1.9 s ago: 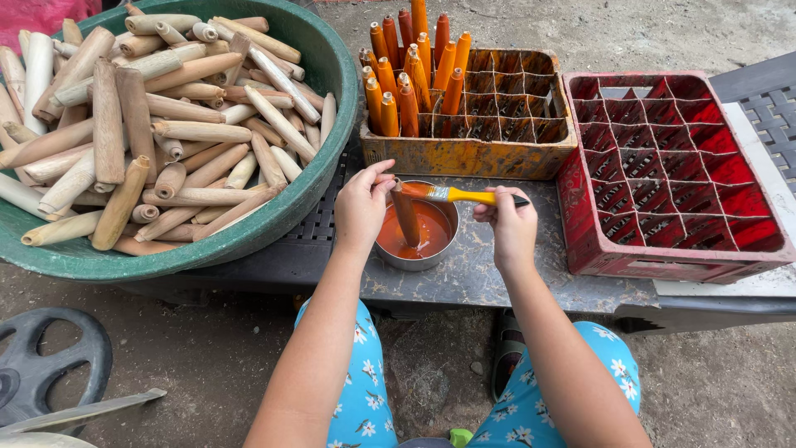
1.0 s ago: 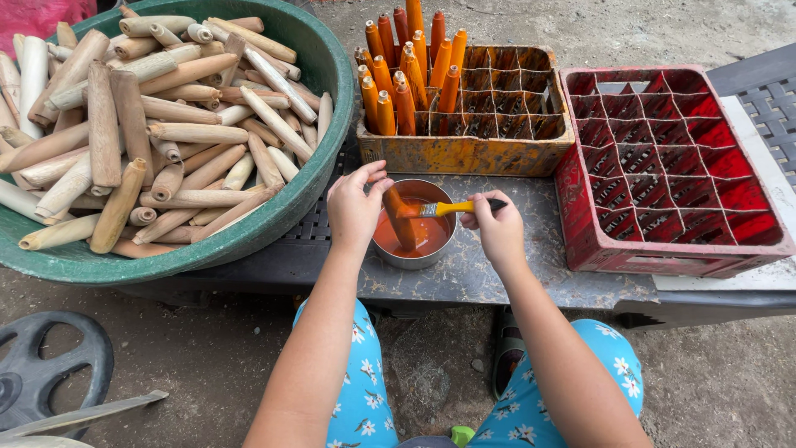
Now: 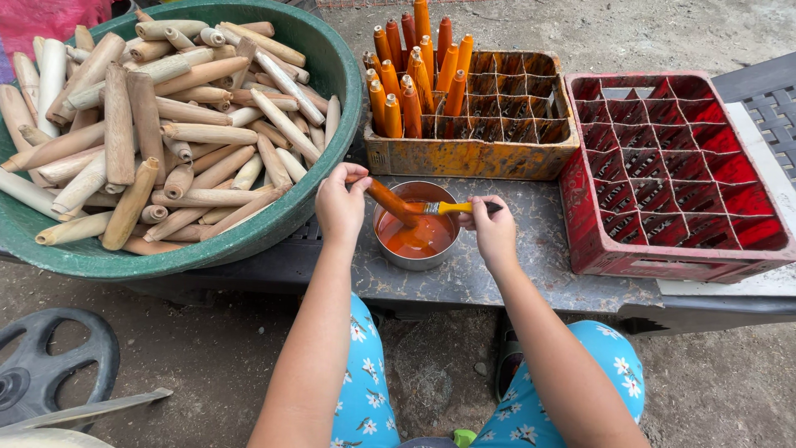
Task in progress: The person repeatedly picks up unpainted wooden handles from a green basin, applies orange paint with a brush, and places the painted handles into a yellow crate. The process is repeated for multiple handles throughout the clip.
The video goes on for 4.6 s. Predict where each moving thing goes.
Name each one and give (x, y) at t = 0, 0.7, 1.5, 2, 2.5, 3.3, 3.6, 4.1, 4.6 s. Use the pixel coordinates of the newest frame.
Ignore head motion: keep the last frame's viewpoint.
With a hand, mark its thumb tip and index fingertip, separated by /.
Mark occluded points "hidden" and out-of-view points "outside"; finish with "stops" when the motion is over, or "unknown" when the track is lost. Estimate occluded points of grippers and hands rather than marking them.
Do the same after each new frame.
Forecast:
yellow-handled paintbrush: (453, 208) (445, 222) (470, 195) (460, 216) (450, 226) (470, 191) (470, 196) (463, 220) (458, 226)
darker wooden handle: (391, 203) (400, 210) (414, 213) (413, 207) (411, 204) (426, 140) (432, 134) (495, 58) (520, 25)
left hand: (368, 178)/(361, 174) (370, 188)/(363, 142) (397, 189)/(382, 136) (391, 184)/(370, 136) (399, 182)/(372, 150) (388, 87)/(354, 67) (387, 81)/(353, 61) outside outside
right hand: (477, 198)/(470, 201) (458, 212)/(461, 216) (512, 190)/(500, 193) (476, 207)/(474, 212) (458, 224)/(463, 222) (487, 201)/(482, 192) (493, 202)/(486, 194) (478, 234)/(474, 221) (462, 244)/(463, 233)

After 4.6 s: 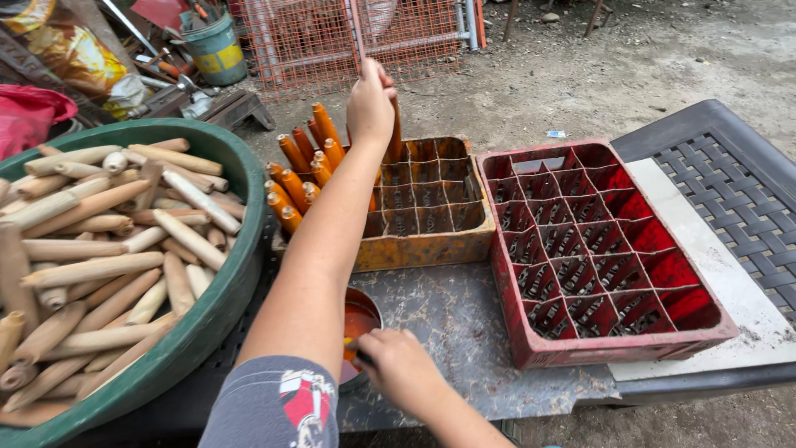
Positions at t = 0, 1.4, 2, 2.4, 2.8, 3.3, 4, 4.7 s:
yellow-handled paintbrush: (352, 345) (329, 334) (331, 330) (335, 332) (337, 330) (331, 328) (336, 333) (349, 322)
darker wooden handle: (393, 129) (345, 168) stops
pale wooden handle: (147, 302) (147, 302) (147, 302) (147, 302) (147, 302) (127, 288) (91, 262) (290, 331)
left hand: (374, 70)/(382, 84) (74, 300)/(76, 287) (77, 267)/(71, 257) (220, 282)/(192, 269) (236, 274)/(211, 253) (214, 302)/(195, 265) (116, 261)/(110, 233) (294, 331)/(272, 309)
right hand: (358, 365)/(359, 352) (345, 350)/(343, 334) (344, 349)/(342, 332) (350, 350)/(347, 332) (350, 349)/(348, 331) (346, 349)/(343, 330) (349, 347)/(349, 330) (354, 334)/(358, 320)

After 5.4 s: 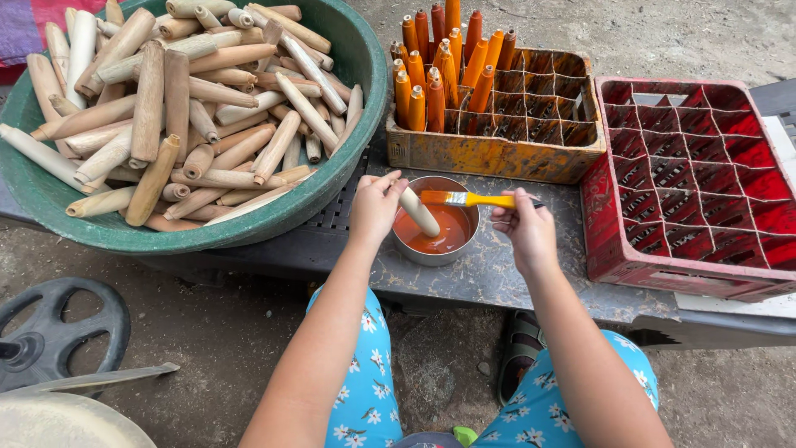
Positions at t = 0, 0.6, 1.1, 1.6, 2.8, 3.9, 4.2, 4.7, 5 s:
yellow-handled paintbrush: (479, 199) (466, 219) (461, 222) (466, 209) (472, 214) (476, 208) (466, 202) (441, 212) (430, 243)
pale wooden handle: (418, 212) (409, 209) (415, 216) (415, 215) (419, 211) (420, 210) (420, 213) (405, 195) (399, 194)
left hand: (403, 182)/(398, 174) (392, 186)/(382, 184) (398, 188)/(388, 186) (400, 190)/(389, 187) (407, 188)/(397, 187) (399, 186)/(396, 182) (404, 188)/(401, 182) (379, 175)/(381, 169) (372, 173)/(376, 168)
right hand: (523, 192)/(506, 196) (489, 202)/(486, 209) (466, 217)/(472, 216) (486, 198)/(482, 201) (496, 201)/(494, 206) (497, 204)/(496, 210) (499, 196)/(488, 198) (448, 221)/(447, 210) (449, 242)/(448, 234)

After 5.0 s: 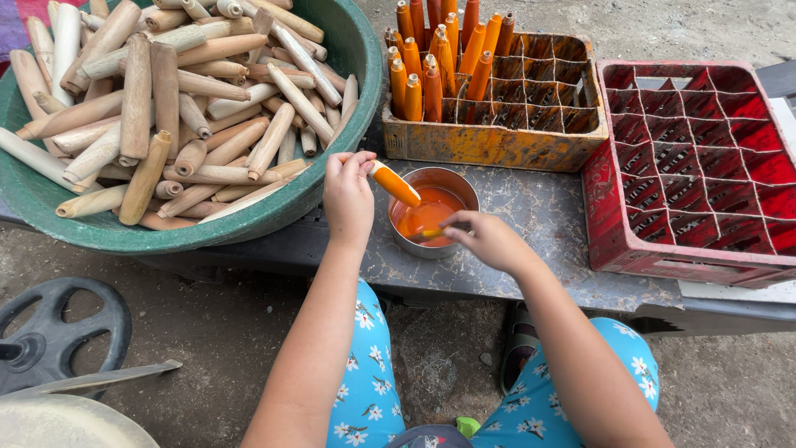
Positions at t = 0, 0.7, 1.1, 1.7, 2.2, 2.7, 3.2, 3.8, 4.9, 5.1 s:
yellow-handled paintbrush: (429, 233) (480, 190) (483, 181) (475, 202) (464, 205) (476, 198) (474, 199) (472, 197) (441, 230) (483, 201)
pale wooden handle: (396, 184) (423, 202) (424, 203) (421, 203) (420, 203) (418, 205) (419, 204) (418, 203) (406, 186) (421, 198)
left hand: (368, 162)/(371, 158) (407, 175)/(407, 168) (408, 174)/(406, 168) (405, 176)/(404, 162) (405, 179)/(407, 170) (396, 179)/(396, 172) (393, 177)/(395, 169) (398, 177)/(398, 170) (387, 165)/(387, 158) (403, 176)/(403, 170)
right hand: (448, 232)/(447, 224) (516, 176)/(504, 181) (532, 172)/(512, 178) (506, 185)/(496, 192) (486, 194)/(481, 196) (500, 184)/(490, 190) (499, 184)/(492, 190) (498, 179)/(488, 187) (459, 228)/(456, 223) (516, 186)/(506, 190)

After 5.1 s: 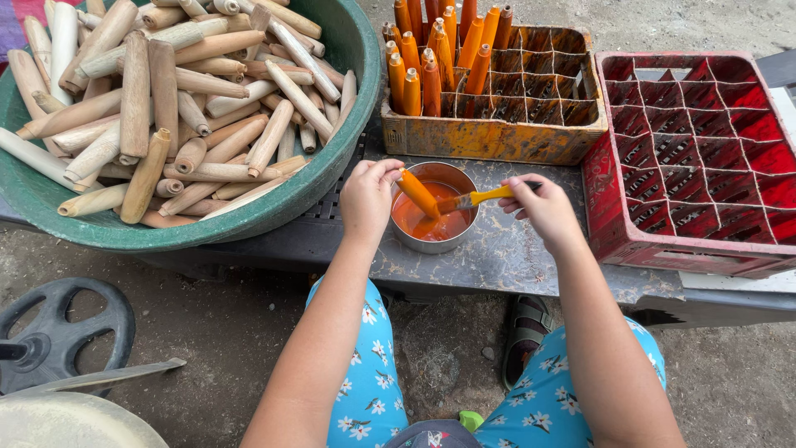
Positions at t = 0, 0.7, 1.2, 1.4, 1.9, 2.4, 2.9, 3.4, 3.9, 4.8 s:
yellow-handled paintbrush: (480, 197) (477, 202) (467, 205) (474, 198) (470, 183) (470, 201) (470, 186) (479, 176) (476, 197) (474, 193)
right hand: (513, 180)/(503, 184) (500, 185)/(494, 192) (493, 192)/(488, 197) (500, 182)/(492, 188) (514, 177)/(496, 180) (492, 187)/(486, 194) (509, 180)/(495, 183) (522, 171)/(506, 174) (499, 189)/(495, 193) (497, 184)/(490, 190)

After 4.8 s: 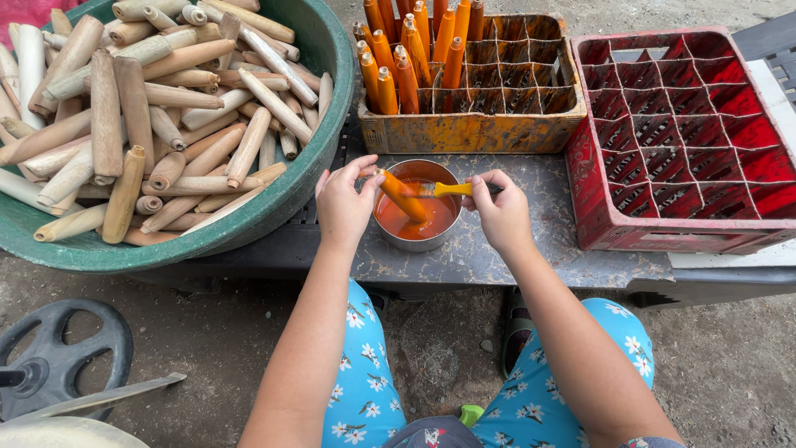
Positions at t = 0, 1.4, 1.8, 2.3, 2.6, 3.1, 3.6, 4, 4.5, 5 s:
yellow-handled paintbrush: (453, 189) (465, 176) (454, 180) (453, 179) (453, 197) (456, 188) (459, 179) (450, 202) (456, 193) (446, 183)
left hand: (380, 177)/(375, 159) (368, 175)/(366, 173) (370, 178)/(364, 175) (374, 177)/(365, 174) (372, 177)/(364, 173) (377, 178)/(367, 176) (377, 179)/(367, 177) (375, 178)/(364, 174) stops
right hand: (474, 178)/(468, 184) (509, 161)/(493, 169) (499, 169)/(482, 174) (498, 168)/(483, 175) (480, 178)/(473, 185) (483, 174)/(476, 180) (498, 172)/(485, 175) (468, 190)/(467, 196) (475, 184)/(470, 188) (484, 175)/(472, 178)

